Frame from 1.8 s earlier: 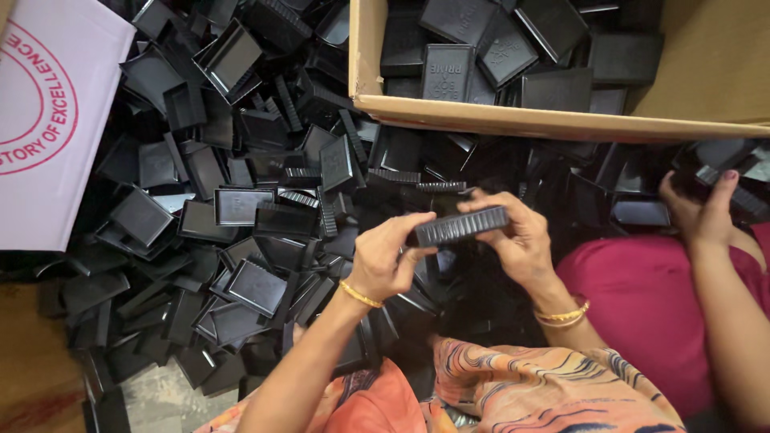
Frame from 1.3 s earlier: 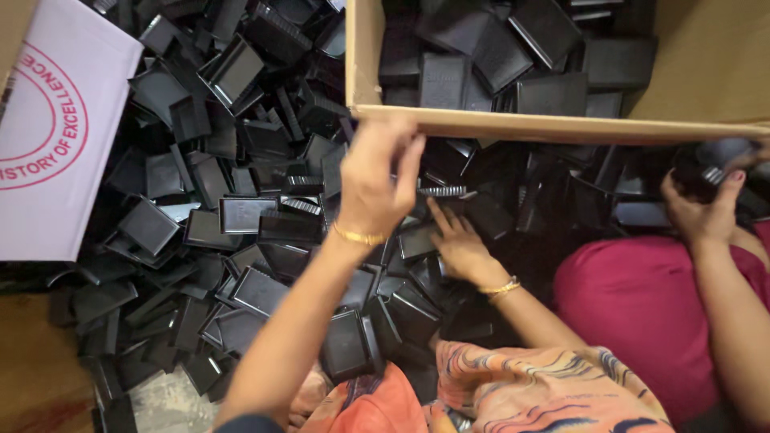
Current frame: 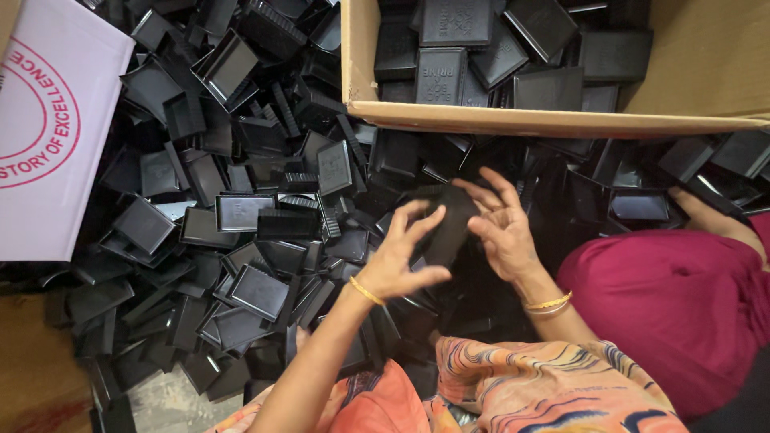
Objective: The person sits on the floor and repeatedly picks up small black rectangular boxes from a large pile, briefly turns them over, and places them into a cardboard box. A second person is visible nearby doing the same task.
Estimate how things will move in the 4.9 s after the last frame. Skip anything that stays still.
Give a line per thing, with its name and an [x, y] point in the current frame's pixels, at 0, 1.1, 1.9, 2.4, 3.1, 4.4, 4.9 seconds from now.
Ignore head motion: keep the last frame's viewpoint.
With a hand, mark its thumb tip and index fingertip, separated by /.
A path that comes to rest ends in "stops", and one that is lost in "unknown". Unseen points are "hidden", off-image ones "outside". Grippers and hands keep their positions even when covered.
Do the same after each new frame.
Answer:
black plastic box: hidden [469, 243] [473, 222] [443, 234] [450, 239] hidden hidden
left hand: [444, 274]/[440, 211] [389, 250]/[399, 225] [396, 287]/[400, 233] [441, 274]/[429, 228] [447, 283]/[444, 227] [408, 261]/[421, 238] [426, 254]/[442, 243]
right hand: [470, 219]/[482, 167] [454, 279]/[449, 248] [476, 241]/[498, 192] [463, 269]/[473, 195] [469, 251]/[474, 197] [459, 276]/[463, 250] [492, 230]/[519, 190]

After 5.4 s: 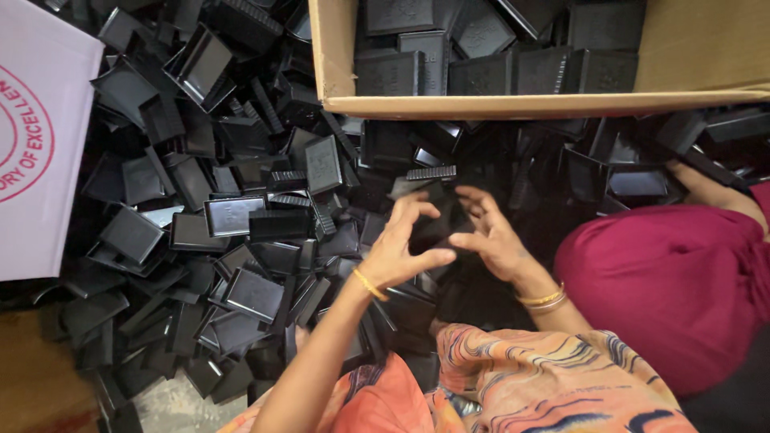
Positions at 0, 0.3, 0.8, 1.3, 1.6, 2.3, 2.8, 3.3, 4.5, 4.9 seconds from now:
black plastic box: [443, 219] [434, 221] [441, 225] [581, 48] hidden hidden hidden hidden hidden hidden
black plastic box: hidden hidden hidden [425, 227] [425, 227] [416, 231] [415, 207] [429, 216] hidden hidden
left hand: [448, 255]/[430, 214] [444, 262]/[432, 215] [454, 280]/[443, 212] [380, 186]/[348, 149] [388, 253]/[404, 223] [402, 180]/[371, 134] [390, 229]/[376, 154] [442, 262]/[414, 170] [388, 262]/[394, 245] [376, 303]/[393, 267]
right hand: [453, 241]/[456, 190] [453, 261]/[450, 189] [457, 237]/[464, 178] [576, 100]/[632, 59] [447, 217]/[429, 195] [430, 257]/[427, 216] [435, 241]/[452, 167] [436, 247]/[453, 182] [436, 267]/[438, 234] [439, 234]/[453, 195]

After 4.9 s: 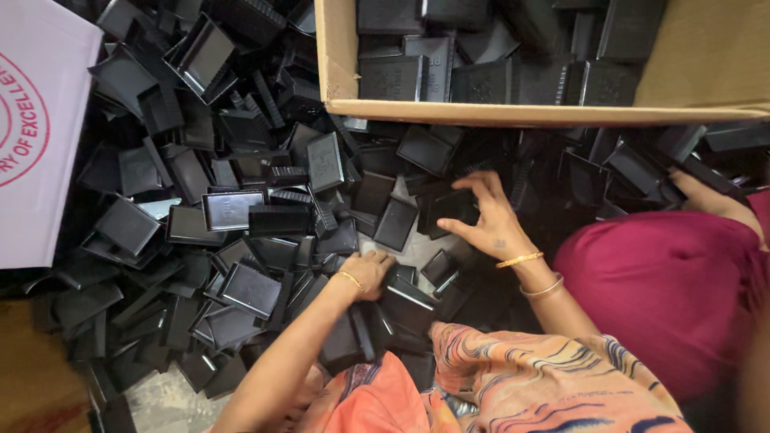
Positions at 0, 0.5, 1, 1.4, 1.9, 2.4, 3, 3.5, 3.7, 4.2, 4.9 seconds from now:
black plastic box: [448, 209] [438, 208] [432, 215] [434, 220] [443, 219] [469, 9] [469, 9] [469, 9] [469, 9] [469, 9] hidden
black plastic box: hidden hidden hidden hidden hidden hidden hidden [472, 312] [460, 298] [446, 200] [436, 235]
black ribbed box half: hidden hidden hidden hidden hidden hidden [403, 199] [389, 206] [378, 208] [384, 223] [430, 236]
left hand: [376, 291]/[394, 256] [377, 270]/[394, 244] [433, 256]/[426, 206] [432, 263]/[436, 212] [410, 233]/[417, 201] [407, 187]/[408, 171] [421, 225]/[415, 204] [391, 236]/[400, 206] [382, 230]/[367, 186] [390, 239]/[377, 196] [437, 275]/[420, 237]
right hand: [442, 224]/[457, 184] [438, 227]/[454, 179] [447, 252]/[456, 177] [447, 259]/[463, 180] [456, 229]/[462, 198] [441, 286]/[438, 263] [433, 310]/[448, 289] [443, 300]/[439, 290] [459, 300]/[444, 281] [453, 232]/[459, 218] [443, 273]/[443, 241]

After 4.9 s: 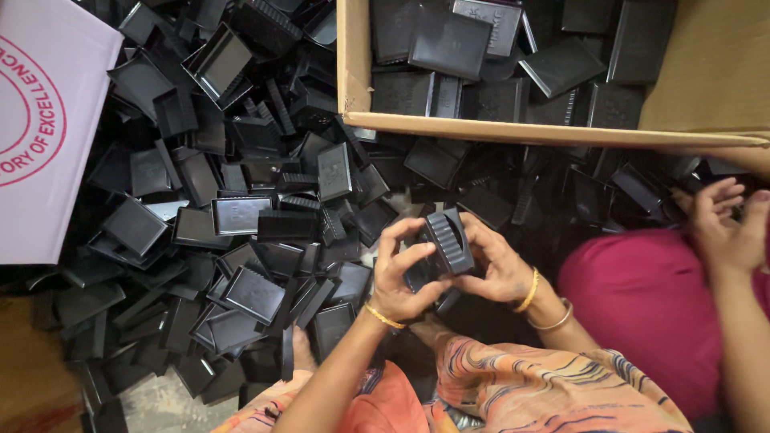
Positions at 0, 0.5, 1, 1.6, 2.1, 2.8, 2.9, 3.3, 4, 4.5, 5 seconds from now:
black plastic box: [445, 244] [441, 222] [471, 9] [503, 50] stops
black plastic box: hidden hidden hidden [424, 256] [452, 229] [450, 236] [449, 236] [468, 223] [476, 36] stops
black plastic box: hidden hidden hidden hidden hidden hidden hidden hidden [404, 288] [443, 244] [428, 243]
left hand: [447, 283]/[432, 246] [423, 254]/[419, 220] [426, 104]/[428, 55] [419, 230]/[402, 219] [464, 250]/[439, 215] [459, 280]/[448, 234] [458, 280]/[446, 235] [443, 257]/[441, 216] [404, 172]/[403, 158] [389, 241]/[387, 236] [401, 222]/[402, 215]
right hand: [452, 282]/[453, 250] [467, 245]/[480, 193] [608, 183]/[597, 161] [449, 241]/[442, 221] [483, 219]/[458, 202] [481, 258]/[487, 190] [479, 260]/[486, 190] [506, 217]/[483, 189] [418, 314]/[392, 296] [448, 268]/[453, 221] [463, 248]/[442, 204]

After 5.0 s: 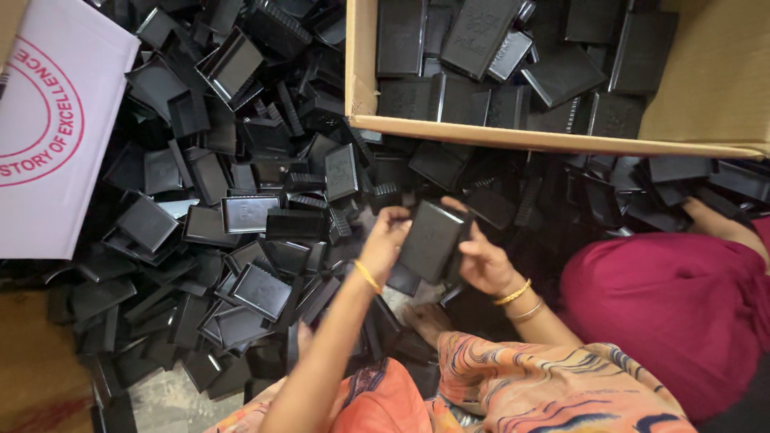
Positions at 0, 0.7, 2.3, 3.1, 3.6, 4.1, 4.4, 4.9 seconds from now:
black plastic box: [432, 242] [442, 233] [502, 93] stops
black plastic box: hidden hidden [444, 250] [496, 218] [458, 222] [463, 230] [458, 225] [577, 64]
left hand: [406, 220]/[406, 214] [440, 257]/[428, 212] [402, 242]/[394, 215] [410, 243]/[397, 209] [442, 255]/[430, 218] [458, 283]/[447, 220] [443, 253]/[436, 218] [452, 176]/[475, 154]
right hand: [466, 246]/[446, 203] [458, 237]/[460, 193] [470, 271]/[465, 217] [493, 228]/[520, 179] [466, 247]/[483, 188] [477, 224]/[484, 183] [480, 230]/[481, 205] [424, 308]/[404, 274]

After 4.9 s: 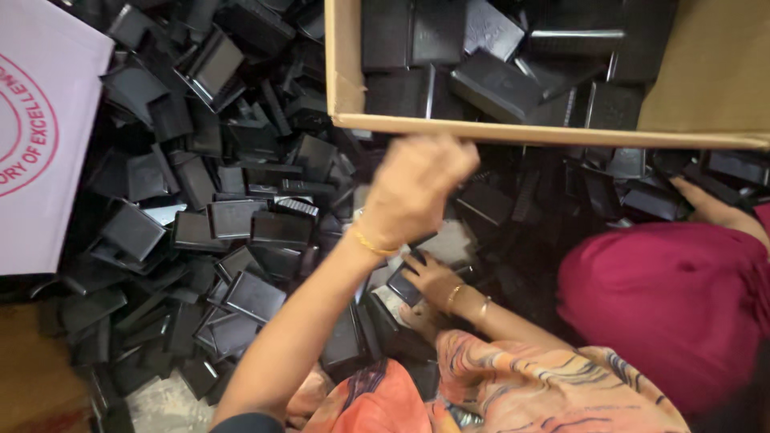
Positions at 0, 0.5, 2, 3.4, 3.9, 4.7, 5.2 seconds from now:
black plastic box: [407, 284] [425, 244] [448, 221] hidden hidden hidden hidden
black plastic box: hidden hidden hidden [472, 204] [509, 189] [439, 216] [438, 214]
left hand: [444, 176]/[467, 153] [394, 219]/[387, 179] [430, 247]/[426, 211] [387, 238]/[379, 203] [396, 175]/[389, 166] [420, 197]/[422, 175] [448, 249]/[442, 204]
right hand: [422, 306]/[401, 272] [441, 268]/[436, 225] [468, 225]/[474, 200] [471, 201]/[491, 170] [503, 188]/[531, 156] [474, 226]/[470, 175] [455, 247]/[459, 181]

